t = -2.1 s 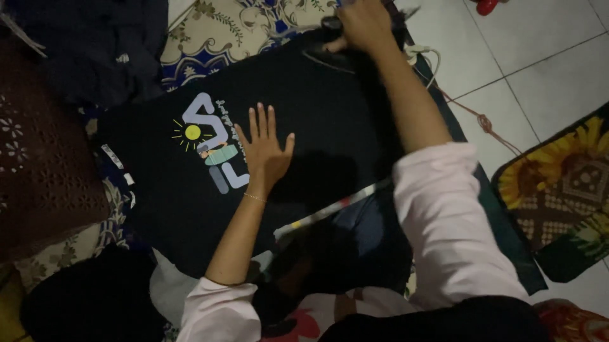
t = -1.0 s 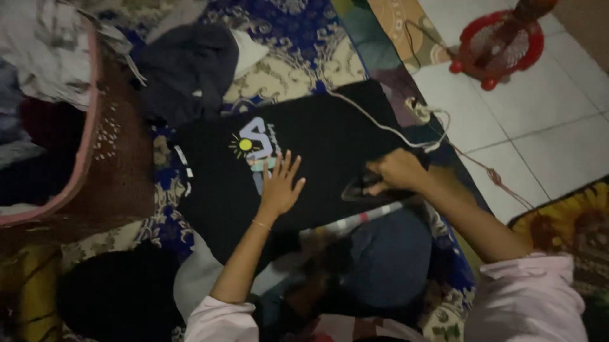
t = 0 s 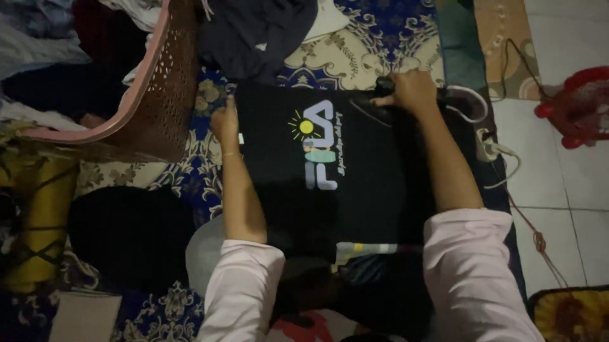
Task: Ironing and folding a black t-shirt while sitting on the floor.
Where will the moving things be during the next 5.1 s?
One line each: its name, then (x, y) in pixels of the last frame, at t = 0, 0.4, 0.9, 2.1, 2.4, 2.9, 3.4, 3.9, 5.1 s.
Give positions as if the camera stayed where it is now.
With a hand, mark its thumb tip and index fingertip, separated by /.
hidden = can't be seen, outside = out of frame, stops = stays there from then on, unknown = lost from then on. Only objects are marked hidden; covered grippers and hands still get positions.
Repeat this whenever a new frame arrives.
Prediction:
black FILA t-shirt: (347, 166) (350, 171) (344, 166) (337, 154) (346, 158) (348, 162) (341, 161) (360, 163) (360, 163)
black corded iron: (398, 103) (363, 99) (305, 87) (414, 116) (389, 109) (378, 102) (452, 104) (415, 170) (446, 210)
left hand: (226, 91)/(223, 103) (240, 92)/(235, 93) (239, 93)/(234, 92) (313, 85)/(311, 76) (317, 86)/(313, 87) (320, 85)/(315, 86) (315, 86)/(309, 86) (374, 120)/(370, 103) (374, 187)/(375, 161)
right hand: (376, 107)/(401, 83) (343, 104)/(364, 76) (288, 103)/(297, 69) (392, 119)/(420, 110) (367, 111)/(389, 99) (357, 100)/(380, 85) (430, 96)/(458, 92) (400, 167)/(425, 158) (426, 220)/(438, 196)

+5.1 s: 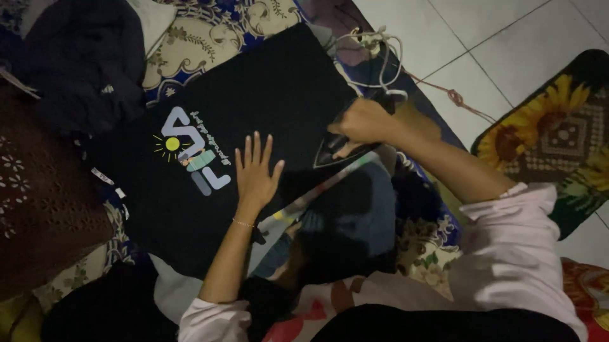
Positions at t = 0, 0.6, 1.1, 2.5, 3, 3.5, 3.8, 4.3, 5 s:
black corded iron: (352, 138) (332, 133) (315, 143) (287, 161) (350, 119) (295, 121) (287, 116) (341, 75) (247, 74)
left hand: (283, 158)/(269, 133) (285, 153)/(272, 129) (259, 157)/(244, 135) (234, 155)/(233, 140) (238, 157)/(225, 141) (240, 157)/(221, 142) (241, 158)/(223, 143) stops
right hand: (341, 158)/(339, 129) (323, 152)/(322, 122) (304, 161)/(303, 132) (275, 181)/(279, 152) (332, 132)/(340, 103) (279, 135)/(284, 106) (272, 131)/(276, 102) (316, 87)/(331, 57) (230, 90)/(236, 60)

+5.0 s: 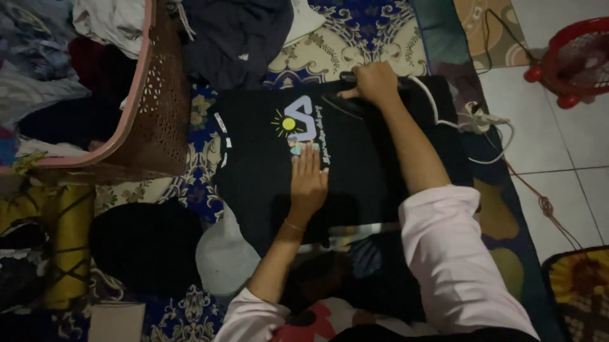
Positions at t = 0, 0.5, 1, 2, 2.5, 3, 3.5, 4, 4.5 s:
black corded iron: (364, 95) (392, 153) (432, 89) (359, 103) (350, 98) (342, 86) (341, 92) (394, 99) (415, 151)
left hand: (325, 167)/(315, 147) (338, 158)/(326, 136) (368, 163)/(364, 136) (260, 173)/(243, 154) (263, 174)/(243, 153) (242, 123)/(228, 120) (231, 91)/(226, 92) (215, 98)/(208, 96) (250, 186)/(238, 173)
right hand: (342, 102)/(361, 80) (375, 159)/(391, 135) (406, 88)/(430, 70) (339, 113)/(356, 92) (330, 107)/(344, 81) (322, 98)/(336, 72) (319, 96)/(335, 72) (368, 92)/(396, 83) (391, 150)/(415, 135)

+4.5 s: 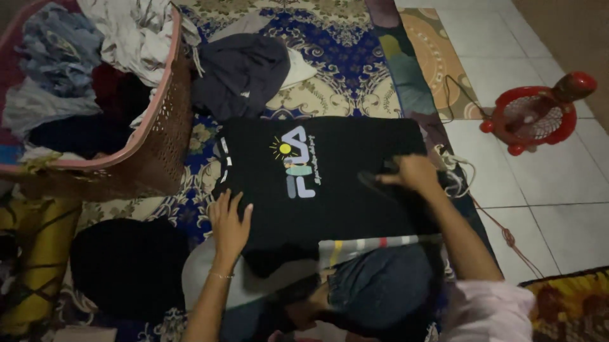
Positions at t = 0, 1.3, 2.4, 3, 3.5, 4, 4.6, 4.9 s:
black FILA t-shirt: (325, 182) (325, 182) (327, 170) (324, 171) (312, 169) stops
black corded iron: (400, 181) (367, 209) (248, 219) (258, 225) (366, 197) (302, 208) (311, 200) (321, 202)
left hand: (250, 205)/(239, 192) (232, 206)/(217, 205) (214, 191)/(216, 194) (215, 187)/(215, 191) (221, 198)/(214, 207) (219, 193)/(211, 192) (240, 162)/(230, 157) (234, 186)/(222, 182)
right hand: (379, 179)/(399, 167) (353, 213)/(365, 191) (242, 214)/(257, 193) (255, 227)/(267, 201) (356, 197)/(370, 172) (296, 213)/(308, 188) (304, 198)/(323, 180) (316, 199)/(331, 178)

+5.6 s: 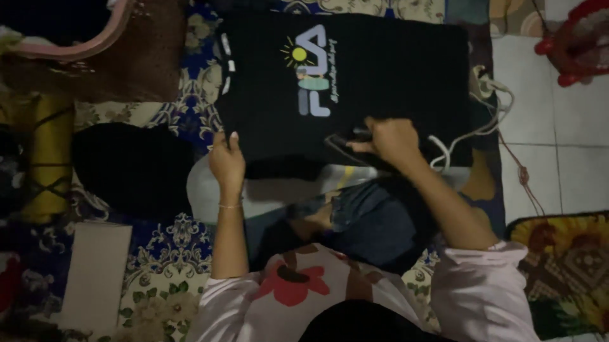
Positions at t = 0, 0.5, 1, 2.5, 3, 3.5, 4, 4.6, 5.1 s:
black FILA t-shirt: (343, 93) (343, 93) (343, 93) (352, 73) (356, 103) (354, 166) (339, 156) stops
black corded iron: (371, 147) (506, 118) (567, 155) (533, 167) stops
left hand: (235, 134)/(229, 137) (314, 121)/(286, 98) (429, 160)/(432, 131) (233, 114)/(218, 118) (209, 141)/(203, 147) (229, 219)/(209, 229) (321, 73)/(322, 63) (317, 68)/(309, 56) (316, 61)/(312, 51)
right hand: (354, 150)/(374, 126) (438, 116)/(468, 106) (513, 140)/(512, 150) (467, 127)/(469, 122) (527, 160)/(533, 154) (517, 232)/(524, 227) (461, 68)/(464, 70) (473, 64)/(484, 66) (474, 68)/(485, 69)

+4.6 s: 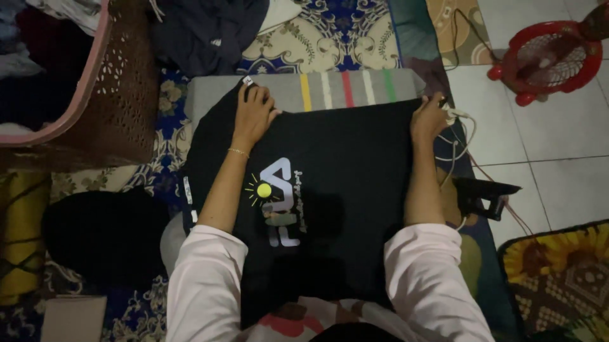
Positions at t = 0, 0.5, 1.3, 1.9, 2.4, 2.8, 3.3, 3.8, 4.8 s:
black FILA t-shirt: (314, 195) (310, 195) (314, 201) (311, 206) (314, 195) (308, 197) (311, 195) (305, 193) (328, 193)
left hand: (280, 113)/(271, 103) (278, 107)/(274, 97) (303, 140)/(290, 114) (308, 149)/(291, 115) (341, 291)/(334, 274) (305, 291)/(318, 278) (303, 299)/(319, 279) (308, 297)/(314, 289) (323, 113)/(322, 109)
right hand: (426, 95)/(437, 96) (427, 99)/(438, 100) (437, 187)/(445, 175) (432, 222)/(438, 203) (435, 253)/(436, 232) (447, 252)/(445, 245) (456, 258)/(455, 247) (441, 270)/(438, 254) (441, 116)/(441, 120)

